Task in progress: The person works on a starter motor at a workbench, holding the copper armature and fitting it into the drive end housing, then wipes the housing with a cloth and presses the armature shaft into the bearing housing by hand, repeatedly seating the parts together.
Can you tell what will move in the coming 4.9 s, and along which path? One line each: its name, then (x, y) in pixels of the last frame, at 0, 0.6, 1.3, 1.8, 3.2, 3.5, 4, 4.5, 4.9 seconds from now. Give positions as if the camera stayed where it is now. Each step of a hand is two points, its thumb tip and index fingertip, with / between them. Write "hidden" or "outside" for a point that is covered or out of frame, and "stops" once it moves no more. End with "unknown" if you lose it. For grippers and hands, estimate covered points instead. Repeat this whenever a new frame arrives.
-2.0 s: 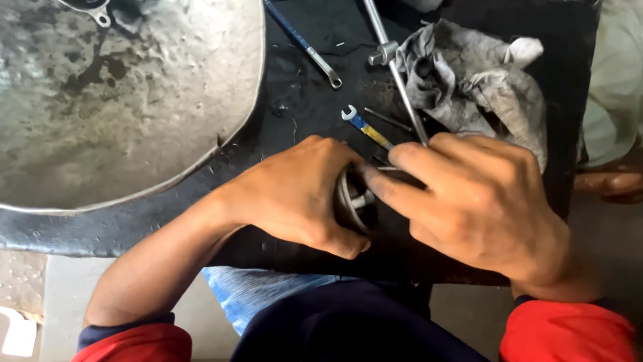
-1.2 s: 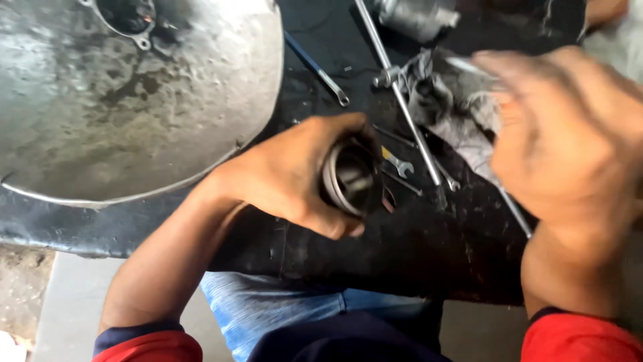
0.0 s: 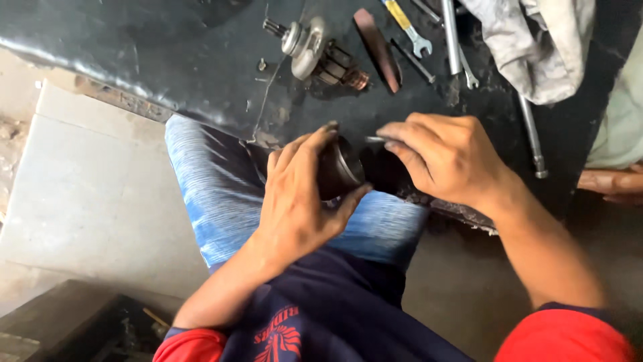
cylindrical metal motor housing: (337, 168) (338, 146) (339, 145) (340, 147) (339, 147) (336, 150) (337, 143) (341, 129) (337, 136)
thin metal scraping tool: (376, 139) (350, 141) (351, 136) hidden hidden hidden hidden (340, 130) (342, 138)
copper armature with drive end cover: (321, 58) (321, 58) (321, 58) (321, 58) (321, 58) (321, 58) (321, 58) (352, 30) (372, 35)
left hand: (363, 191)/(329, 126) (350, 159)/(325, 127) (349, 165)/(331, 115) (350, 168)/(332, 117) (348, 170)/(333, 117) (347, 169)/(330, 117) (353, 166)/(326, 112) (339, 157)/(338, 92) (339, 151)/(330, 101)
right hand: (393, 145)/(388, 134) (382, 138)/(368, 135) (383, 144)/(375, 145) (380, 155)/(368, 148) (381, 152)/(378, 150) (385, 144)/(377, 145) (386, 141)/(371, 141) (374, 141)/(349, 133) (373, 131)/(346, 132)

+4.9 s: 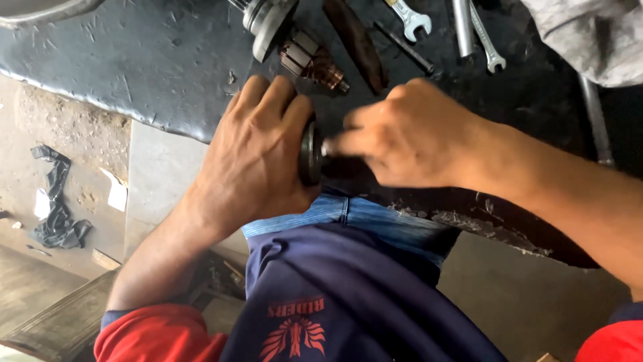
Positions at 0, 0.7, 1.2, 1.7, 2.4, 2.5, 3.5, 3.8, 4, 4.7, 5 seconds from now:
cylindrical metal motor housing: (308, 153) (305, 144) (308, 141) (310, 137) (306, 146) (308, 151) (311, 146) (312, 148) stops
thin metal scraping tool: (325, 149) (323, 148) (321, 130) (326, 135) (316, 139) (321, 156) (323, 148) (321, 144) (322, 144) (318, 143) (319, 152)
left hand: (315, 168)/(294, 115) (315, 166)/(287, 103) (315, 166)/(291, 96) (315, 165)/(291, 97) (309, 159)/(295, 112) (323, 168)/(296, 116) (325, 163)/(304, 111) (323, 163)/(302, 112) (322, 166)/(301, 113) (319, 170)/(297, 119) (317, 172)/(296, 121)
right hand: (364, 139)/(331, 141) (366, 139)/(338, 135) (364, 134)/(344, 133) (358, 141)/(335, 132) (353, 151)/(325, 145) (357, 152)/(331, 148) (365, 149)/(342, 146) (366, 148)/(344, 145) (366, 146)/(343, 144) (365, 144)/(338, 144) (364, 147)/(338, 149)

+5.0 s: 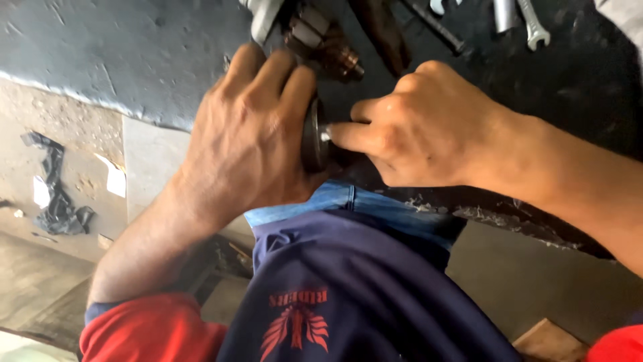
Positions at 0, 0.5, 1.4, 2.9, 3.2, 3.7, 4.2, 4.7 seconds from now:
cylindrical metal motor housing: (312, 135) (314, 145) (325, 155) (312, 152) (310, 153) (314, 157) (313, 149) (313, 138)
thin metal scraping tool: (325, 136) (331, 139) (336, 145) (319, 148) (321, 147) (319, 154) hidden hidden
left hand: (323, 159)/(299, 102) (339, 163)/(303, 108) (357, 169)/(312, 117) (349, 178)/(312, 110) (351, 179)/(309, 113) (345, 168)/(324, 111) (344, 171)/(313, 116) (350, 167)/(300, 103)
right hand: (374, 130)/(345, 132) (376, 135)/(355, 134) (377, 162)/(370, 157) (358, 166)/(351, 155) (358, 158)/(363, 155) (362, 172)/(361, 166) (355, 167)/(348, 159) (356, 161)/(355, 159)

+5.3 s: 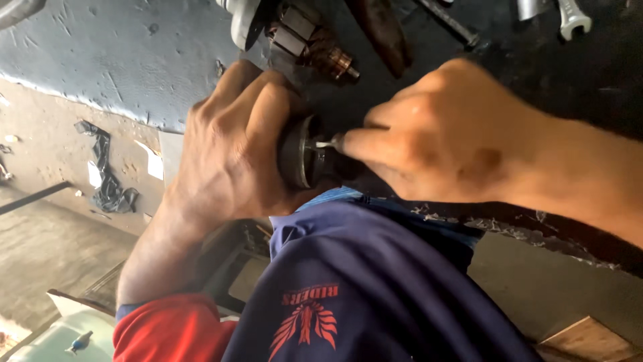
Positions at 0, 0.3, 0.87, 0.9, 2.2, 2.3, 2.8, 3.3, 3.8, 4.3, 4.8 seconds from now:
cylindrical metal motor housing: (297, 152) (302, 158) (303, 163) (303, 162) (304, 169) (304, 176) (313, 171) (315, 164) (315, 170) (290, 116) (289, 130)
thin metal scraping tool: (325, 144) (329, 141) (327, 157) (329, 164) (333, 163) (335, 146) (341, 154) (340, 169) (339, 177) (326, 119) (319, 145)
left hand: (346, 169)/(285, 113) (350, 170)/(291, 117) (329, 181)/(279, 131) (325, 178)/(282, 133) (334, 202)/(297, 130) (334, 203)/(296, 131) (343, 183)/(305, 125) (346, 174)/(306, 125) (331, 164)/(306, 141) (323, 141)/(281, 77) (283, 141)/(266, 86)
right hand: (375, 149)/(366, 146) (377, 152)/(364, 145) (363, 159)/(351, 157) (364, 161)/(350, 157) (356, 156)/(362, 155) (361, 152)/(363, 149) (372, 148)/(376, 150) (363, 160)/(374, 157) (363, 172)/(370, 164) (355, 123)/(353, 116) (361, 153)/(333, 142)

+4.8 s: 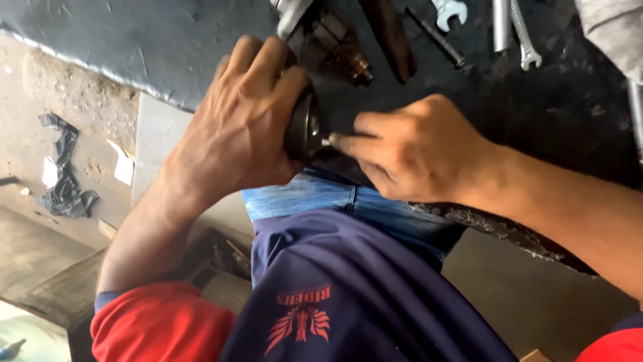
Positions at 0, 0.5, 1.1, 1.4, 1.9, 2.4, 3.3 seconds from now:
cylindrical metal motor housing: (301, 127) (290, 133) (280, 118) (280, 118) (283, 124) (297, 126) (295, 117)
thin metal scraping tool: (327, 142) (321, 138) (316, 125) (312, 113) (312, 123) stops
left hand: (294, 138)/(289, 86) (309, 166)/(288, 99) (293, 154)/(286, 80) (289, 151)/(285, 81) (293, 172)/(309, 92) (303, 151)/(292, 87) (306, 160)/(292, 75)
right hand: (362, 152)/(339, 141) (356, 145)/(337, 136) (353, 125)/(334, 119) (350, 124)/(332, 119) (352, 130)/(325, 122) (354, 126)/(327, 119) (348, 124)/(334, 120)

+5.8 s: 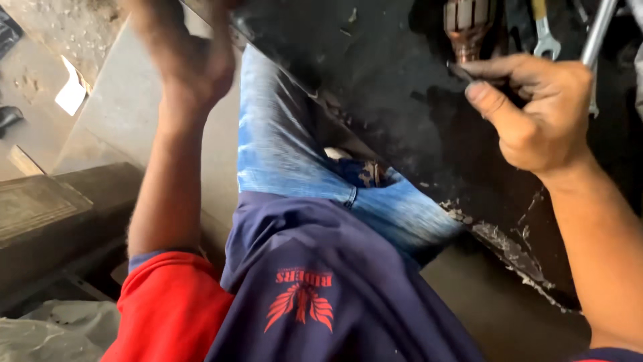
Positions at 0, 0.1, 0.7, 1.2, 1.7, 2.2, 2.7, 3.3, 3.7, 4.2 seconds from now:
cylindrical metal motor housing: hidden hidden (401, 155) (401, 205) (385, 212) (372, 57) (393, 44) (386, 68) (386, 66) (390, 63)
thin metal scraping tool: (460, 73) (461, 78) (463, 67) (458, 73) (458, 72) (425, 95) (425, 77) (420, 89) (406, 100) (409, 102)
right hand: (474, 87)/(470, 69) (475, 89)/(470, 71) (473, 79)/(470, 65) (469, 82)/(466, 69) (472, 81)/(467, 63) (442, 99)/(439, 84) (427, 92)/(433, 92) (425, 107)/(429, 107) (425, 108)/(427, 115) (427, 105)/(432, 109)

